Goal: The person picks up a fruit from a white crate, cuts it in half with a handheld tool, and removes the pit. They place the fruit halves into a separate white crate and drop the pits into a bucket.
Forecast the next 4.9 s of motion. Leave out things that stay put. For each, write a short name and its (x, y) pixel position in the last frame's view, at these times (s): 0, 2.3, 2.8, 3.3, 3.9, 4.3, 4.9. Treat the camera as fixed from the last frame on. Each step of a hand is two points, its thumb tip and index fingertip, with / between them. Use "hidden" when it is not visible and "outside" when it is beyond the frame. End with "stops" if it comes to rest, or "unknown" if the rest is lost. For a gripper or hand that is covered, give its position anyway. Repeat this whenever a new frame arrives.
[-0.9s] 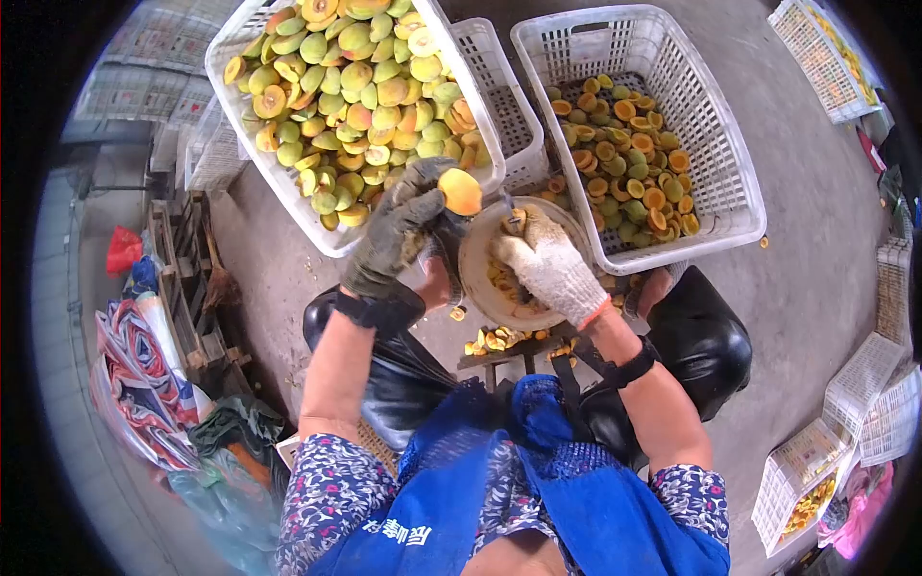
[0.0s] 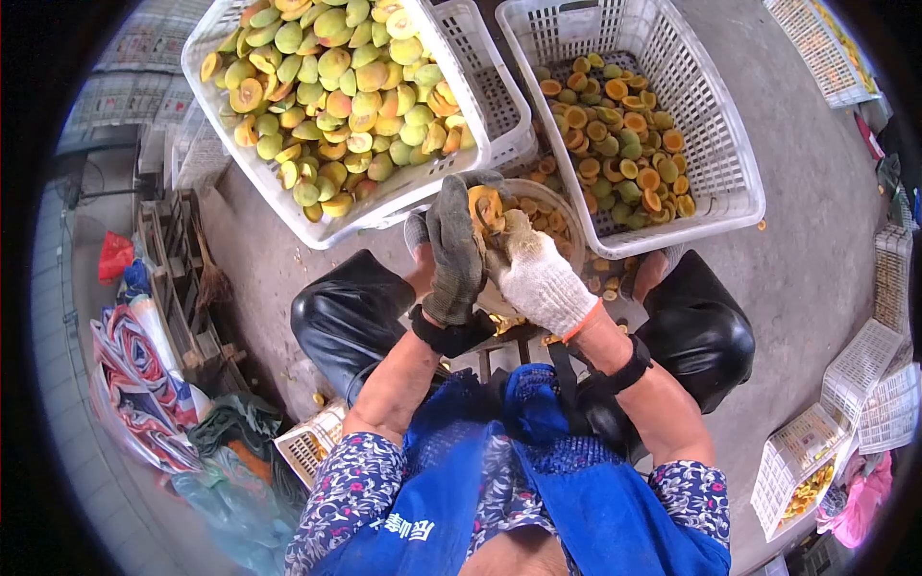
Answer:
metal pitting tool: (493, 230) (493, 222) (498, 232) (503, 229) (499, 233) (499, 237) (481, 253)
yellow-orange peach half: (484, 209) (470, 207) (479, 218) (492, 214) (490, 222) (492, 227) (445, 220)
left hand: (448, 184)/(488, 179) (472, 206)/(482, 178) (494, 223)/(490, 189) (502, 212)/(505, 185) (463, 187)/(503, 200) (467, 189)/(500, 206) (421, 193)/(451, 193)
right hand: (503, 271)/(501, 250) (511, 267)/(508, 251) (505, 274)/(505, 259) (507, 263)/(507, 246) (500, 262)/(499, 243) (507, 268)/(507, 262) (499, 294)/(486, 275)

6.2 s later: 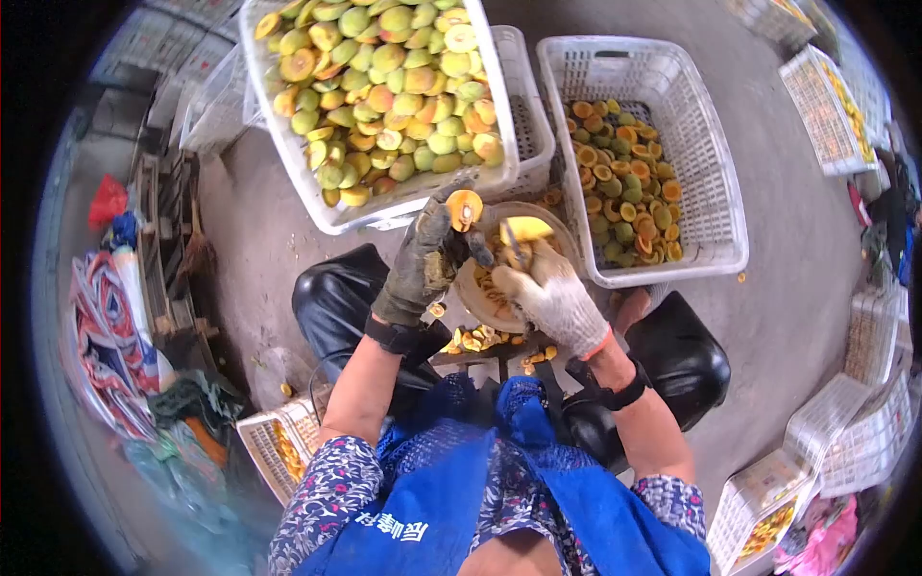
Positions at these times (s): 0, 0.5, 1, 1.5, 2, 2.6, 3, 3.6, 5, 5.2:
metal pitting tool: (513, 245) (494, 243) (518, 256) (499, 277) (528, 280) (541, 216) (528, 274) (510, 240) (515, 294) (514, 290)
small orange peach half: (462, 209) (472, 231) (513, 236) (486, 250) (564, 121) hidden hidden hidden hidden hidden
green peach half: hidden hidden hidden hidden hidden (495, 183) (451, 205) (498, 230) (451, 226) (510, 138)
left hand: (446, 207)/(471, 189) (437, 222)/(474, 211) (487, 231)/(502, 220) (473, 205)/(503, 250) (483, 126)/(485, 117) (478, 187)/(490, 163) (429, 194)/(460, 183) (492, 217)/(513, 209) (430, 194)/(464, 201) (429, 109)/(463, 109)
right hand: (507, 285)/(514, 268) (509, 288)/(503, 277) (523, 299)/(525, 291) (501, 312)/(500, 311) (531, 298)/(537, 291) (524, 245)/(524, 231) (525, 292)/(528, 274) (527, 283)/(523, 269) (518, 312)/(521, 307) (521, 303)/(528, 299)

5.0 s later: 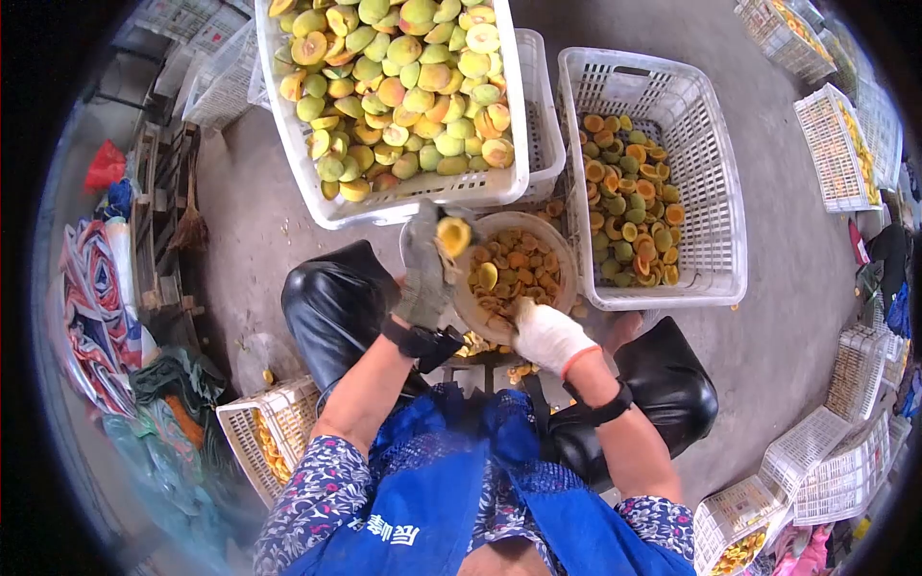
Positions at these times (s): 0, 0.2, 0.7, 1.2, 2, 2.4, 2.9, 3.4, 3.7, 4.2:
metal pitting tool: (511, 310) (510, 305) (527, 284) (533, 223) (566, 227) (557, 241) hidden hidden hidden hidden
green peach half: (454, 236) (527, 153) hidden hidden hidden hidden hidden hidden hidden hidden
large yellow-green peach half: hidden hidden hidden (498, 177) (561, 205) (560, 226) (550, 265) (526, 232) (725, 199) hidden
left hand: (435, 201)/(470, 211) (446, 113)/(480, 116) (481, 127)/(468, 118) (491, 186)/(488, 157) (554, 227)/(548, 189) (547, 190)/(568, 202) (565, 258)/(562, 256) (523, 194)/(536, 202) (575, 115)/(593, 101) (365, 162)/(397, 148)
right hand: (514, 329)/(516, 323) (517, 319)/(524, 316) (530, 307)/(534, 301) (514, 263)/(523, 246) (552, 262)/(560, 246) (546, 263)/(537, 261) (529, 303)/(524, 303) (527, 345)/(519, 337) (550, 319)/(553, 302) outside

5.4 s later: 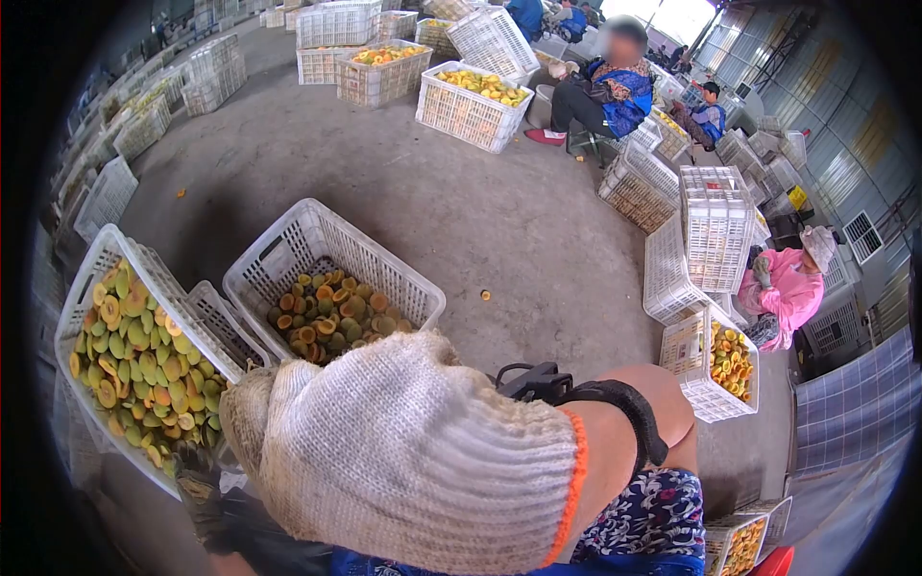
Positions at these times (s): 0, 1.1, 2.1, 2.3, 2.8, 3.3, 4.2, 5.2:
metal pitting tool: hidden hidden hidden hidden hidden hidden (227, 428) (268, 402)
yellow peach half: hidden hidden hidden hidden hidden hidden (188, 424) (254, 400)
left hand: (194, 436)/(201, 422) (194, 454)/(200, 437) (154, 415)/(166, 408) (156, 372)/(153, 365) (136, 275)/(129, 271) (206, 394)/(194, 377) (183, 422)/(175, 402) (237, 403)/(247, 385)
right hand: (333, 556)/(254, 465) (334, 559)/(291, 516) outside/(215, 575) (228, 537)/(217, 525) (283, 448)/(279, 436) (290, 458)/(286, 445) (243, 455)/(239, 441) (279, 419)/(275, 398)

